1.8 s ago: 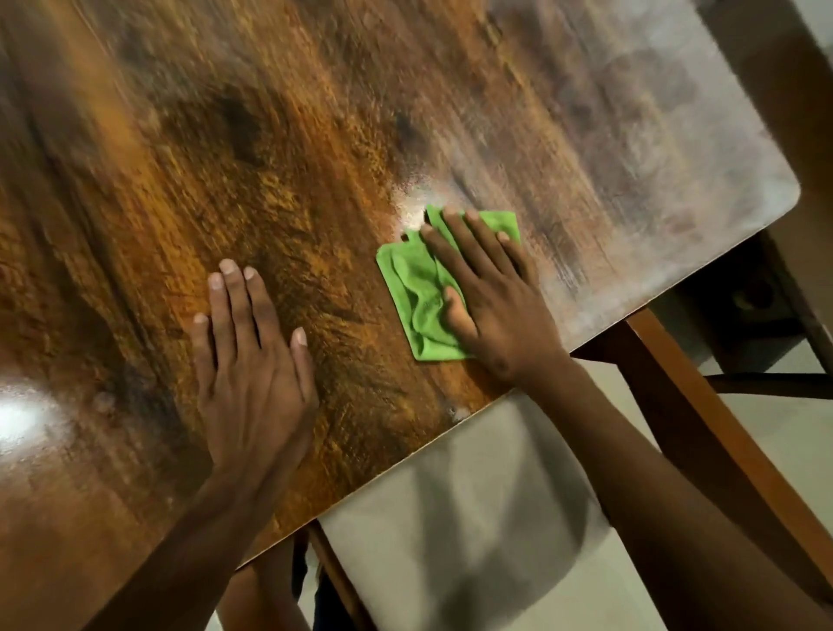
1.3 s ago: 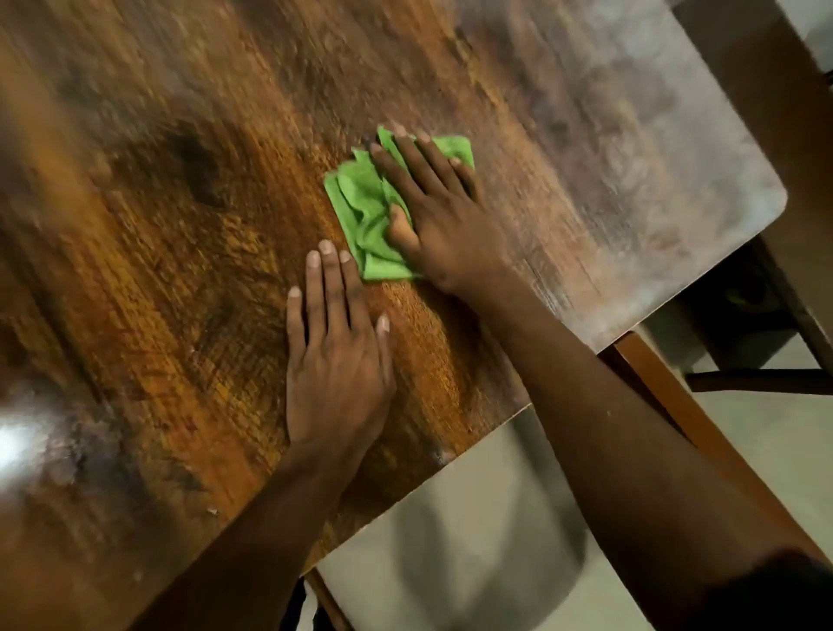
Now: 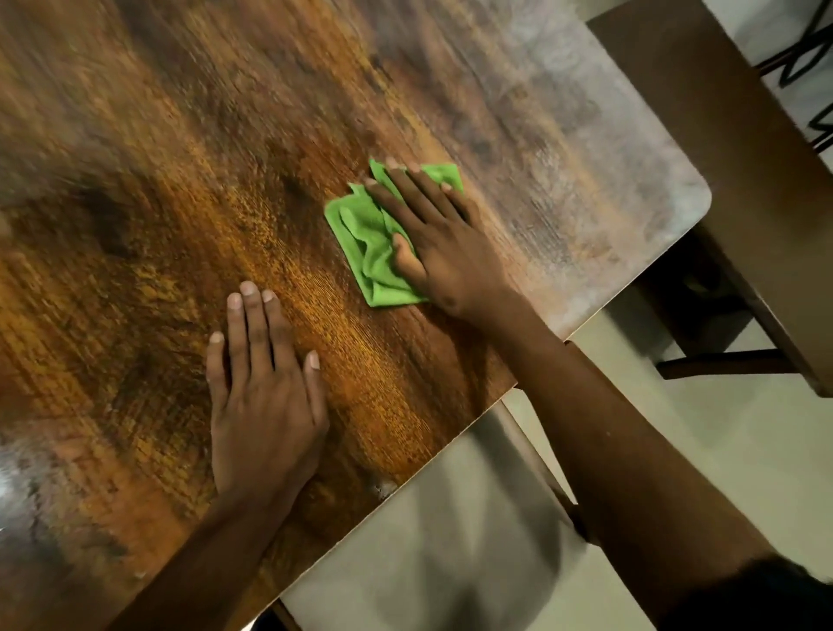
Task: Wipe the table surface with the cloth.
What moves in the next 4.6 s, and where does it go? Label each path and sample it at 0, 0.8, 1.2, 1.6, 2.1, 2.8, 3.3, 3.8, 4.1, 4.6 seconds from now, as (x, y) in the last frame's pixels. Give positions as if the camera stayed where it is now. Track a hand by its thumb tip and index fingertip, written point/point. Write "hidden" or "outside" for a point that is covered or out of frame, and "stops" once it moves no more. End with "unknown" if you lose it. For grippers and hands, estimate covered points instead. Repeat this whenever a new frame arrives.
green cloth: (393, 232) (475, 312) stops
left hand: (304, 357)/(258, 296) (307, 364)/(253, 304) outside outside unknown
right hand: (392, 233)/(379, 180) (438, 411)/(452, 328) outside outside unknown

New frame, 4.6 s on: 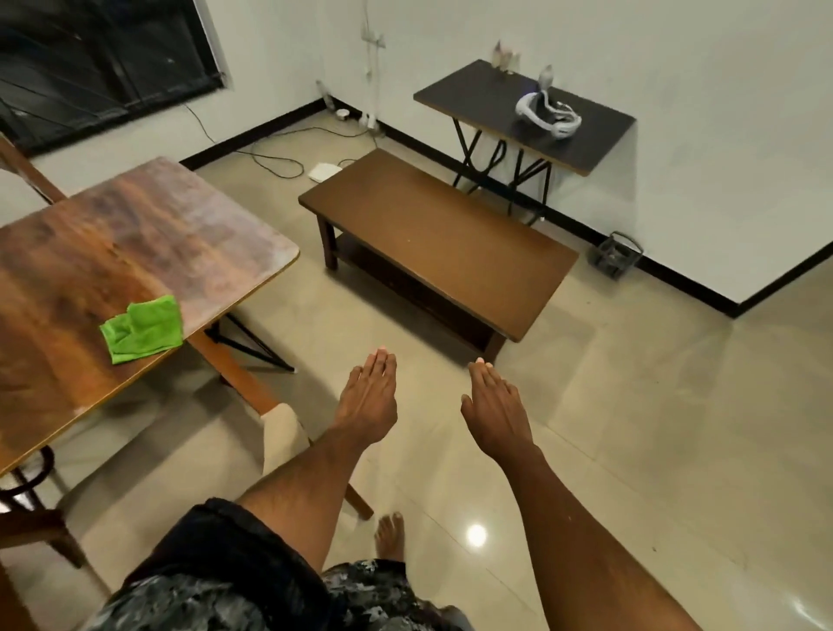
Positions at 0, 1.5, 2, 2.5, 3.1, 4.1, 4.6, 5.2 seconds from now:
green cloth: (143, 329) (143, 329) (143, 329) (137, 326) (151, 323) (179, 306) (177, 284) (167, 276)
left hand: (382, 389)/(385, 347) (225, 287)/(188, 278) (178, 314)/(139, 318) (103, 340)/(78, 344) (100, 324)/(93, 329) (105, 298)/(86, 298) (127, 298)/(101, 300) (137, 301)/(117, 294)
right hand: (468, 392)/(476, 360) (286, 241)/(271, 227) (217, 274)/(198, 267) (130, 336)/(124, 315) (136, 334)/(130, 314) (171, 316)/(159, 293) (168, 293)/(160, 273) (158, 283)/(155, 262)

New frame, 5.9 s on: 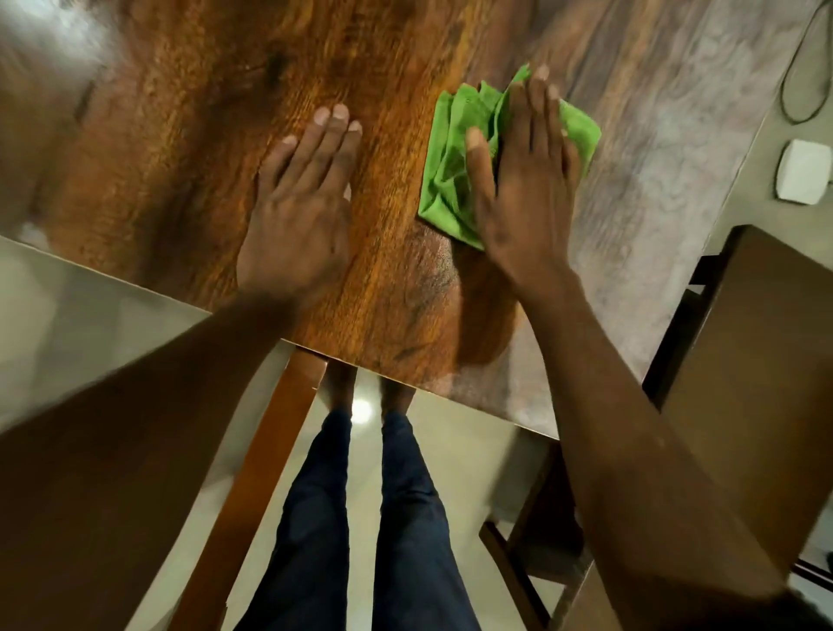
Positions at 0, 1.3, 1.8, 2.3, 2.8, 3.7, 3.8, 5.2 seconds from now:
green cloth: (505, 159) (533, 314) (559, 322) (637, 200) (611, 351) (667, 290) (677, 251) (683, 308)
left hand: (342, 181)/(346, 113) (373, 185)/(369, 118) (470, 220)/(474, 156) (462, 220)/(475, 155) (465, 217)/(476, 154) (465, 216)/(476, 153) (462, 216)/(476, 154) (537, 333)/(493, 304)
right hand: (482, 135)/(532, 87) (476, 298)/(528, 242) (501, 307)/(552, 257) (589, 185)/(635, 137) (541, 351)/(584, 296) (632, 282)/(675, 235) (646, 248)/(693, 198) (612, 302)/(589, 241)

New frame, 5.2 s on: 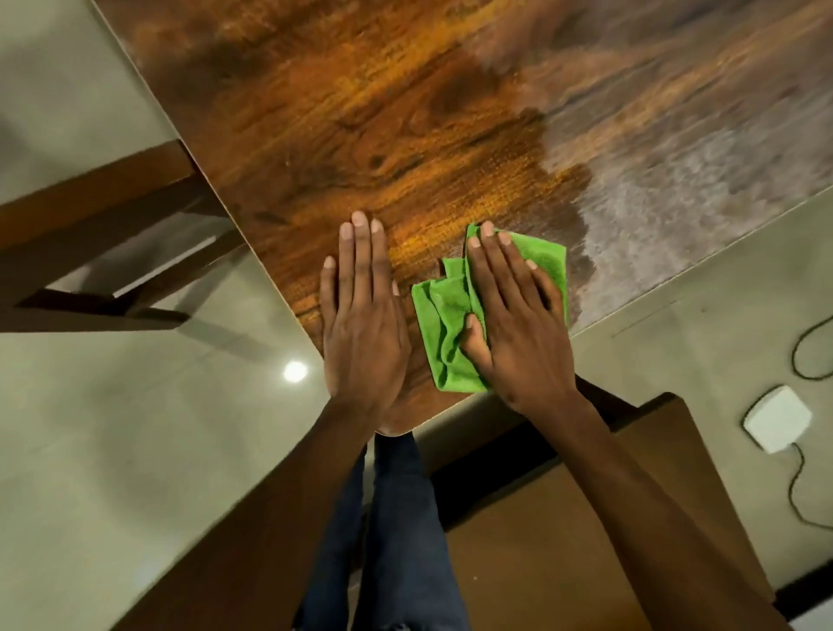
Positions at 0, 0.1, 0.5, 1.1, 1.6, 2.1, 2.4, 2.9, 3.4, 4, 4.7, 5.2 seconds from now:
green cloth: (491, 310) (474, 268) (468, 226) (501, 160) (576, 265) (534, 150) (591, 227) (565, 96) (617, 199) (664, 206) (667, 114) (664, 29)
left hand: (385, 282)/(365, 226) (385, 282)/(363, 224) (386, 285)/(366, 224) (397, 280)/(373, 222) (400, 278)/(373, 219) (423, 268)/(388, 212) (511, 212)/(473, 163) (505, 218)/(478, 165) (505, 210)/(475, 159) (505, 215)/(478, 158) (520, 207)/(484, 157) (529, 200)/(495, 148)
right hand: (474, 313)/(484, 238) (459, 274)/(463, 196) (433, 229)/(448, 155) (469, 152)/(466, 84) (545, 267)/(537, 202) (505, 147)/(498, 78) (561, 233)/(559, 165) (542, 94)/(531, 26) (594, 204)/(582, 139) (643, 211)/(646, 143) (646, 119)/(649, 45) (654, 16)/outside

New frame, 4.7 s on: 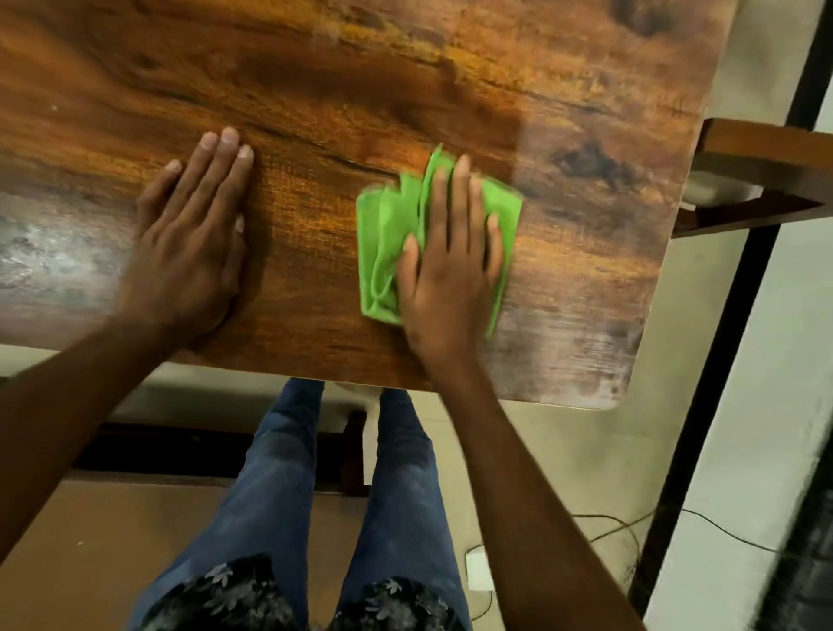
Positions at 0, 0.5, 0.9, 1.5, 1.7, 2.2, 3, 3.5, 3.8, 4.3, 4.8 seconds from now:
green cloth: (439, 243) (486, 176) (426, 319) (552, 143) (554, 173) (567, 272) (607, 277) (617, 296) (600, 340) (614, 208) (611, 233)
left hand: (239, 213)/(236, 141) (243, 211)/(241, 138) (364, 223)/(378, 161) (441, 237)/(444, 174) (443, 237)/(445, 172) (436, 234)/(442, 170) (439, 235)/(441, 170) (447, 241)/(447, 175) (451, 238)/(449, 175) (441, 236)/(440, 172) (435, 245)/(437, 177)
right hand: (419, 233)/(457, 174) (473, 154)/(508, 97) (401, 309)/(437, 251) (548, 126)/(582, 61) (549, 158)/(583, 95) (557, 263)/(591, 205) (599, 267)/(632, 212) (607, 293)/(648, 242) (584, 330)/(620, 277) (600, 199)/(631, 131) (591, 230)/(619, 158)

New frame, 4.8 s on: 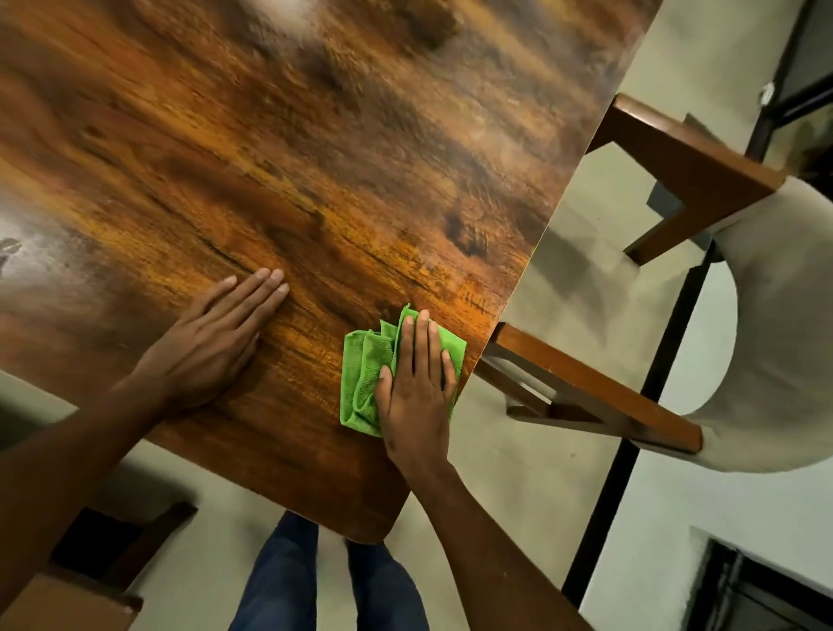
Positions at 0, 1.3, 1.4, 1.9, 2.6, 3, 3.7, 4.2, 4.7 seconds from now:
green cloth: (401, 375) (407, 380) (386, 354) (375, 329) (417, 276) (462, 287) (478, 256) (386, 186) (488, 244)
left hand: (254, 333)/(275, 283) (345, 413)/(301, 388) (346, 412)/(302, 386) (348, 407)/(302, 383) (354, 401)/(304, 380) (396, 307)/(353, 290) (394, 309)/(354, 288) (395, 306)/(355, 286) (403, 301)/(362, 282)
right hand: (388, 368)/(416, 321) (381, 392)/(382, 334) (363, 371)/(352, 315) (361, 348)/(331, 304) (413, 286)/(381, 246) (445, 298)/(424, 250) (466, 264)/(446, 219) (374, 195)/(352, 147) (477, 255)/(457, 208)

